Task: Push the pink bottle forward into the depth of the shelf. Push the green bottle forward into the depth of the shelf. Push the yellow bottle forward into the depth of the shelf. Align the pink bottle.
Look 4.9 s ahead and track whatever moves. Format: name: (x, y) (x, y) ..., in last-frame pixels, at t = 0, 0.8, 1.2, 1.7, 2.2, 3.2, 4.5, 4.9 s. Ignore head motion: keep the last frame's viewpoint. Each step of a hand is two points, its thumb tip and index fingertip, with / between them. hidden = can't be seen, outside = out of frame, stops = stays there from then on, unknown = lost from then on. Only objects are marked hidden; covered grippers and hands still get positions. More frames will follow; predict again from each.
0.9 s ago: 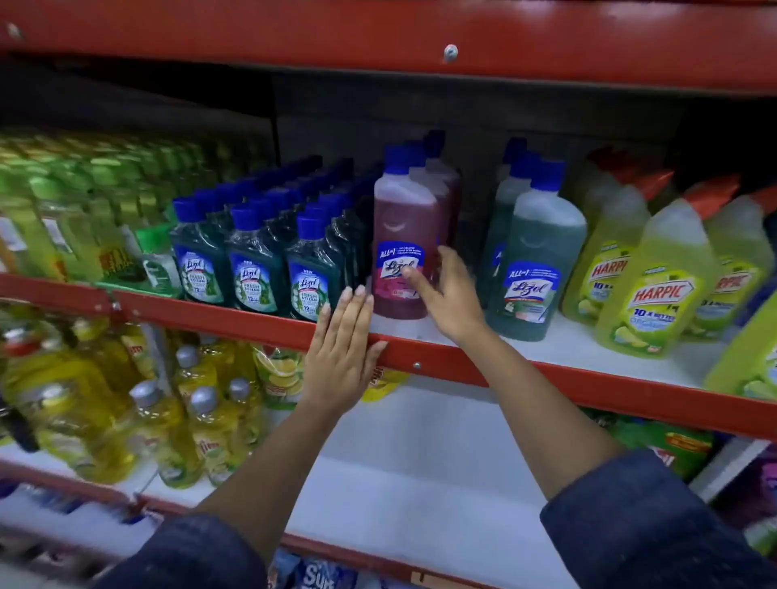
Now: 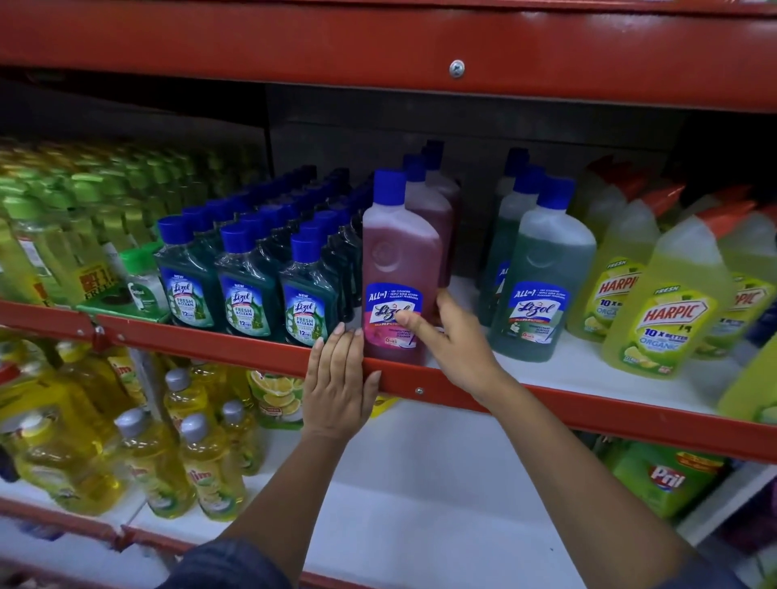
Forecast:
green Lizol bottle: (544, 274) (544, 274) (542, 279) (549, 295) stops
yellow Harpic bottle: (674, 296) (674, 296) (674, 296) (674, 296) (674, 296) (702, 326) stops
left hand: (372, 357)/(351, 325) (372, 359)/(350, 327) (371, 358)/(349, 327) (370, 359)/(348, 327) (370, 360)/(348, 328) (370, 360)/(347, 329) (378, 314)/(362, 287) (395, 315)/(376, 292)
right hand: (400, 314)/(413, 290) (534, 356)/(562, 322) (538, 312)/(540, 295) (550, 342)/(547, 316) (651, 288)/(673, 276) (682, 284)/(734, 296) (404, 318)/(429, 296) (417, 318)/(443, 297)

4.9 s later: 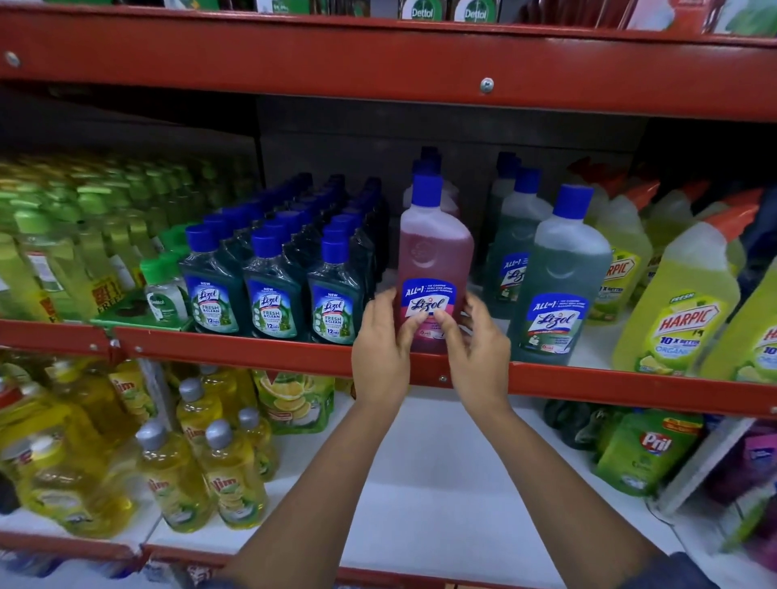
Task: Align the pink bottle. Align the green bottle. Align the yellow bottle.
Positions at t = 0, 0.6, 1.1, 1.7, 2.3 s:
left hand: (421, 308)/(397, 288) (482, 316)/(466, 303) (544, 317)/(519, 297) (540, 320)/(510, 299) (624, 335)/(617, 315)
right hand: (440, 310)/(460, 289) (557, 320)/(576, 298) (561, 319)/(572, 302) (556, 323)/(567, 299) (716, 335)/(720, 314)

